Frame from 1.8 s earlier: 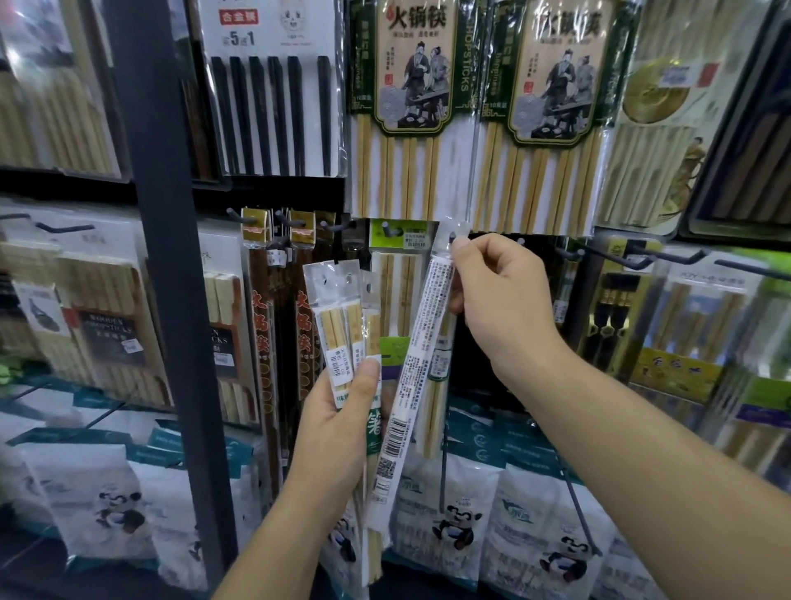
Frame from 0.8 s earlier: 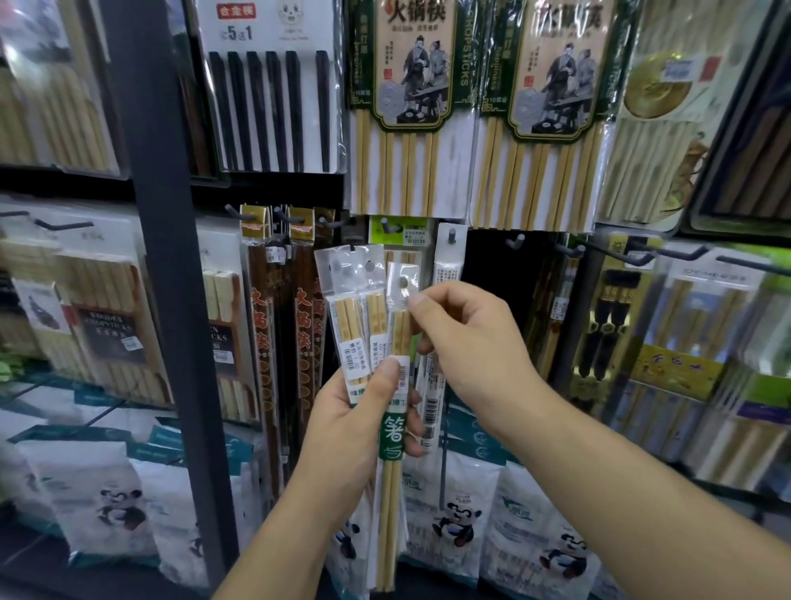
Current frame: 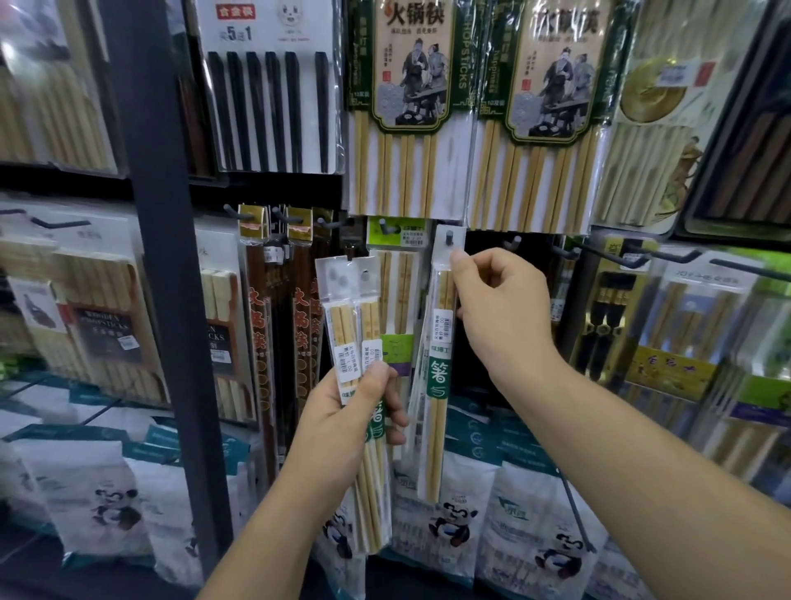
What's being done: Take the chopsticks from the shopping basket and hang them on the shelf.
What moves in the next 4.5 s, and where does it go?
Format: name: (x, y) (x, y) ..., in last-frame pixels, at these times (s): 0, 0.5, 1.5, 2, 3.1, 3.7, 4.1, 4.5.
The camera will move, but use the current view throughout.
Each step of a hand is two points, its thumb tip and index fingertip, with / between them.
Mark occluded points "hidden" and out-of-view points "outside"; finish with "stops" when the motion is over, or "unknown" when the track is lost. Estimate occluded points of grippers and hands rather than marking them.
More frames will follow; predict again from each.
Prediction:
clear chopstick pack: (374, 402) (389, 406) (439, 368) (433, 361) hidden hidden hidden hidden
clear chopstick pack: hidden hidden (370, 401) (375, 404) (436, 372) (423, 348) (430, 351) hidden
clear chopstick pack: hidden hidden hidden (365, 410) (369, 412) (381, 416) (396, 416) (436, 368)
clear chopstick pack: (355, 405) (366, 409) (352, 398) (352, 407) (354, 408) (362, 417) (377, 418) (375, 411)
left hand: (382, 365)/(400, 377) (404, 375)/(415, 365) (375, 357)/(405, 364) (380, 362)/(403, 350) (383, 354)/(401, 361) (379, 348)/(403, 367) (395, 348)/(421, 351) (383, 352)/(415, 368)
right hand: (459, 248)/(456, 283) (404, 294)/(394, 318) (461, 237)/(454, 273) (457, 251)/(454, 282) (459, 240)/(463, 285) (433, 284)/(431, 310) (415, 292)/(411, 326) (465, 252)/(458, 286)

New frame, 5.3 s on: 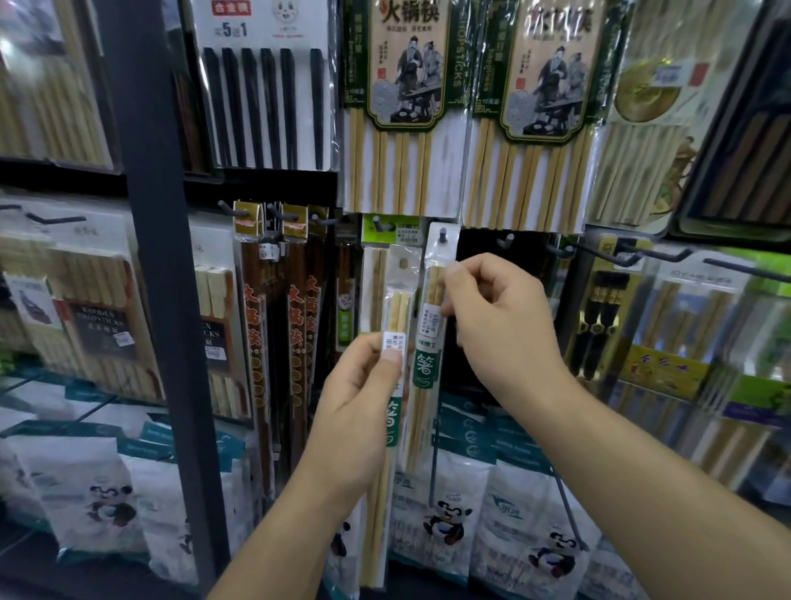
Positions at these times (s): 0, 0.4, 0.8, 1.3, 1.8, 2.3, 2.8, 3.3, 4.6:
clear chopstick pack: (388, 411) (407, 386) (418, 384) (423, 361) (431, 347) (432, 334) (421, 341) (421, 341) hidden
left hand: (400, 344)/(423, 358) (422, 329)/(427, 306) (425, 331)/(429, 318) (426, 286)/(417, 275) (442, 270)/(450, 265) (446, 266)/(450, 267) (436, 402)/(404, 376) outside outside
right hand: (449, 266)/(439, 292) (454, 245)/(446, 284) (458, 236)/(461, 283) (448, 292)/(449, 277) (456, 277)/(455, 260) (449, 276)/(443, 259) (483, 362)/(471, 342) outside outside

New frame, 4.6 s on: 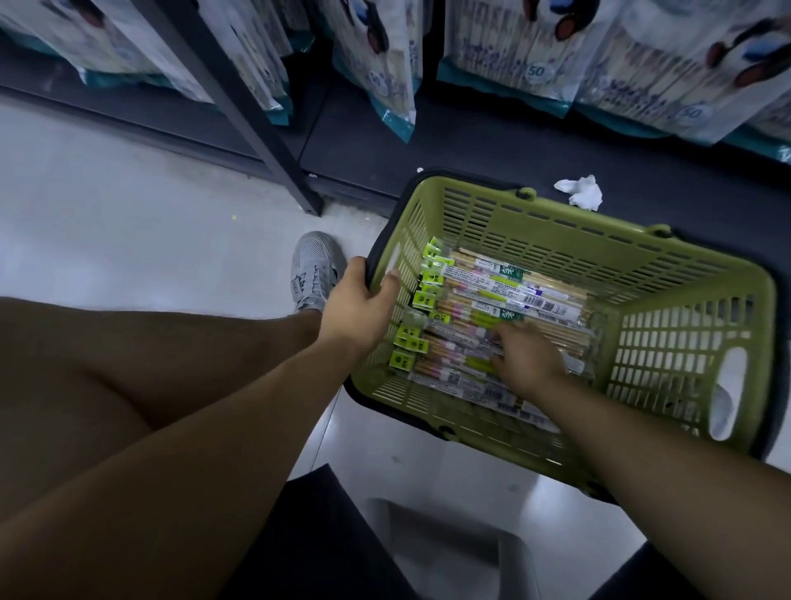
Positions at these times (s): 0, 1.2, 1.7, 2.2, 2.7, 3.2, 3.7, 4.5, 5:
left hand: (393, 268)/(379, 285) (394, 268)/(386, 275) (409, 243)/(405, 269) (385, 235)/(386, 237) (400, 236)/(398, 241) (409, 241)/(408, 250) (408, 240)/(406, 253) (407, 239)/(406, 251) (428, 235)/(425, 252)
right hand: (490, 354)/(491, 339) (476, 401)/(472, 378) (489, 315)/(475, 290) (515, 306)/(510, 304) (499, 299)/(508, 294) (497, 316)/(504, 307) (509, 306)/(511, 303) (499, 315)/(502, 292) (484, 271)/(480, 273)

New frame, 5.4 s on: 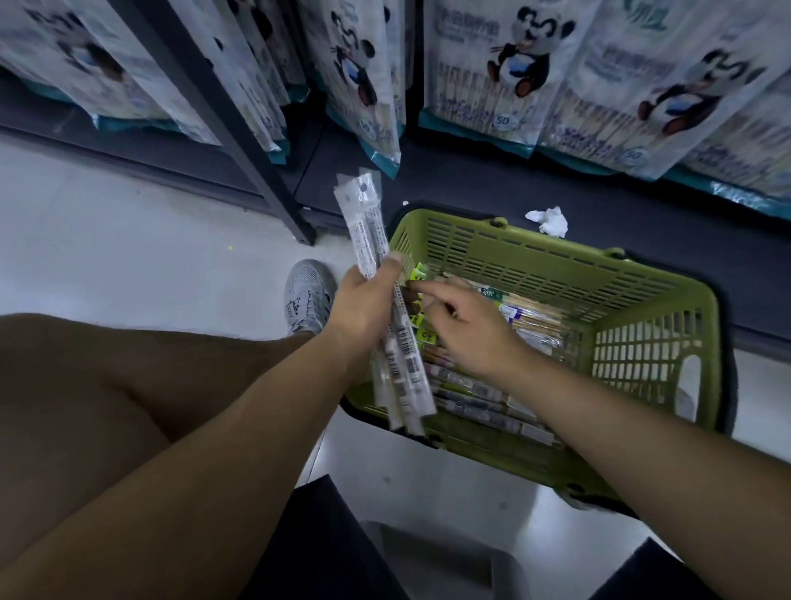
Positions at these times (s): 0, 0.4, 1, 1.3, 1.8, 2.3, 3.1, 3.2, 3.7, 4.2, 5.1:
clear chopstick pack: hidden hidden hidden hidden (499, 316) (494, 284) outside hidden hidden hidden hidden
clear chopstick pack: hidden hidden hidden hidden hidden (474, 294) outside hidden hidden hidden hidden
left hand: (395, 253)/(394, 272) (398, 260)/(391, 267) (400, 257)/(394, 268) (400, 263)/(392, 268) (403, 261)/(398, 268) (444, 240)/(443, 233) unknown
right hand: (424, 297)/(408, 290) (486, 312)/(493, 292) (499, 306)/(499, 302) (504, 305)/(506, 301) (503, 315)/(499, 304) (466, 295)/(469, 294) unknown

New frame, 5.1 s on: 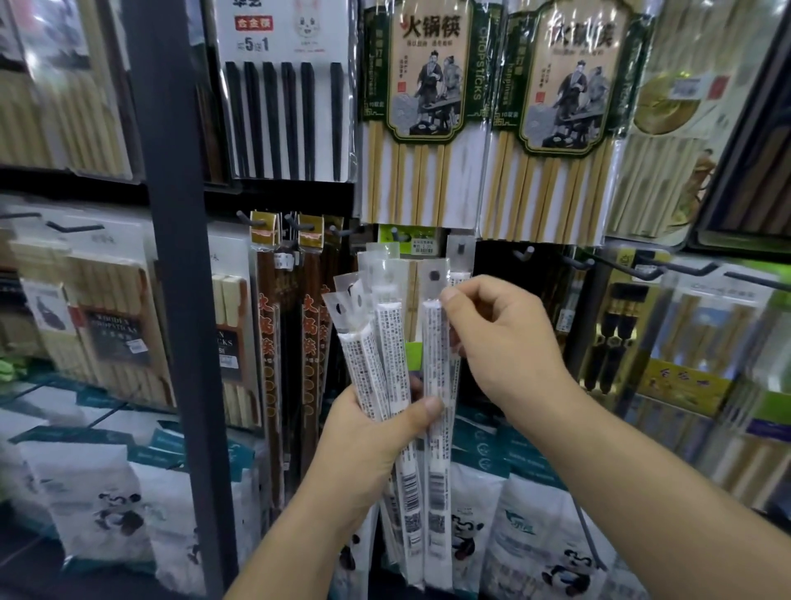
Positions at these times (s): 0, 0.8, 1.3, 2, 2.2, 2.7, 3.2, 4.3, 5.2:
clear chopstick pack: (436, 421) (455, 378) (443, 350) hidden hidden hidden hidden hidden hidden
clear chopstick pack: (402, 421) (396, 428) (405, 422) (460, 389) (458, 394) (464, 403) (446, 355) hidden hidden
clear chopstick pack: hidden hidden hidden (407, 426) (402, 427) (400, 427) (410, 404) (452, 375) (452, 370)
clear chopstick pack: hidden hidden hidden hidden (387, 396) (386, 396) (389, 395) (397, 397) (427, 377)
clear chopstick pack: (377, 423) (379, 435) (377, 434) (382, 445) (375, 446) (374, 445) (381, 445) (378, 444) (373, 442)
left hand: (443, 399)/(430, 382) (408, 373)/(411, 395) (410, 369)/(420, 371) (415, 371)/(422, 367) (416, 374)/(416, 363) (413, 377)/(414, 368) (427, 386)/(427, 383) (404, 377)/(413, 380) (391, 377)/(409, 373)
right hand: (445, 287)/(437, 310) (474, 248)/(472, 288) (470, 277)/(484, 313) (460, 267)/(461, 300) (463, 261)/(469, 305) (465, 262)/(490, 312) (420, 298)/(429, 331) (466, 268)/(468, 304) (435, 298)/(440, 312)

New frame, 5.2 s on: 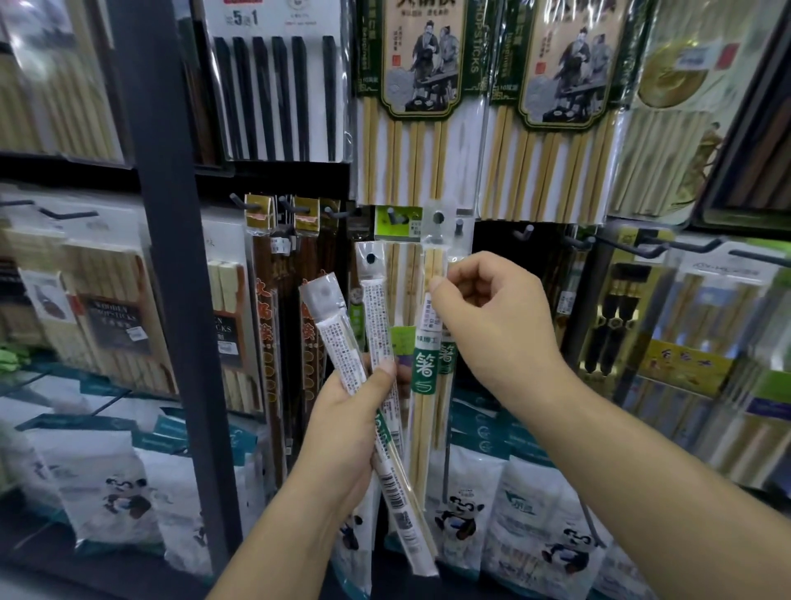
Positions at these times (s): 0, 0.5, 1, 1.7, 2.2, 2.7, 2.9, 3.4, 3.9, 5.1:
clear chopstick pack: (425, 359) (438, 362) (441, 346) (453, 346) hidden hidden hidden hidden hidden hidden
clear chopstick pack: (387, 386) (387, 384) (393, 380) (437, 370) (453, 372) (445, 344) (445, 347) (445, 347) hidden hidden
clear chopstick pack: hidden hidden hidden (389, 434) (384, 431) (404, 409) (410, 400) (429, 360) (434, 362) hidden
clear chopstick pack: (372, 424) (370, 420) (372, 413) (379, 423) (376, 425) (392, 409) (397, 405) (389, 395) (388, 401) (444, 370)
left hand: (389, 361)/(407, 356) (390, 363)/(401, 357) (402, 365)/(406, 354) (400, 368)/(422, 365) (398, 351)/(417, 368) (395, 360)/(412, 341) (403, 356)/(416, 333) (390, 356)/(405, 330) (390, 354)/(410, 335) (446, 317)/(449, 287)
right hand: (433, 280)/(437, 293) (455, 276)/(454, 292) (459, 285)/(466, 303) (435, 283)/(442, 294) (461, 264)/(460, 291) (458, 285)/(467, 309) (419, 304)/(418, 324) (449, 249)/(448, 279) (462, 235)/(458, 279) (468, 241)/(460, 272)

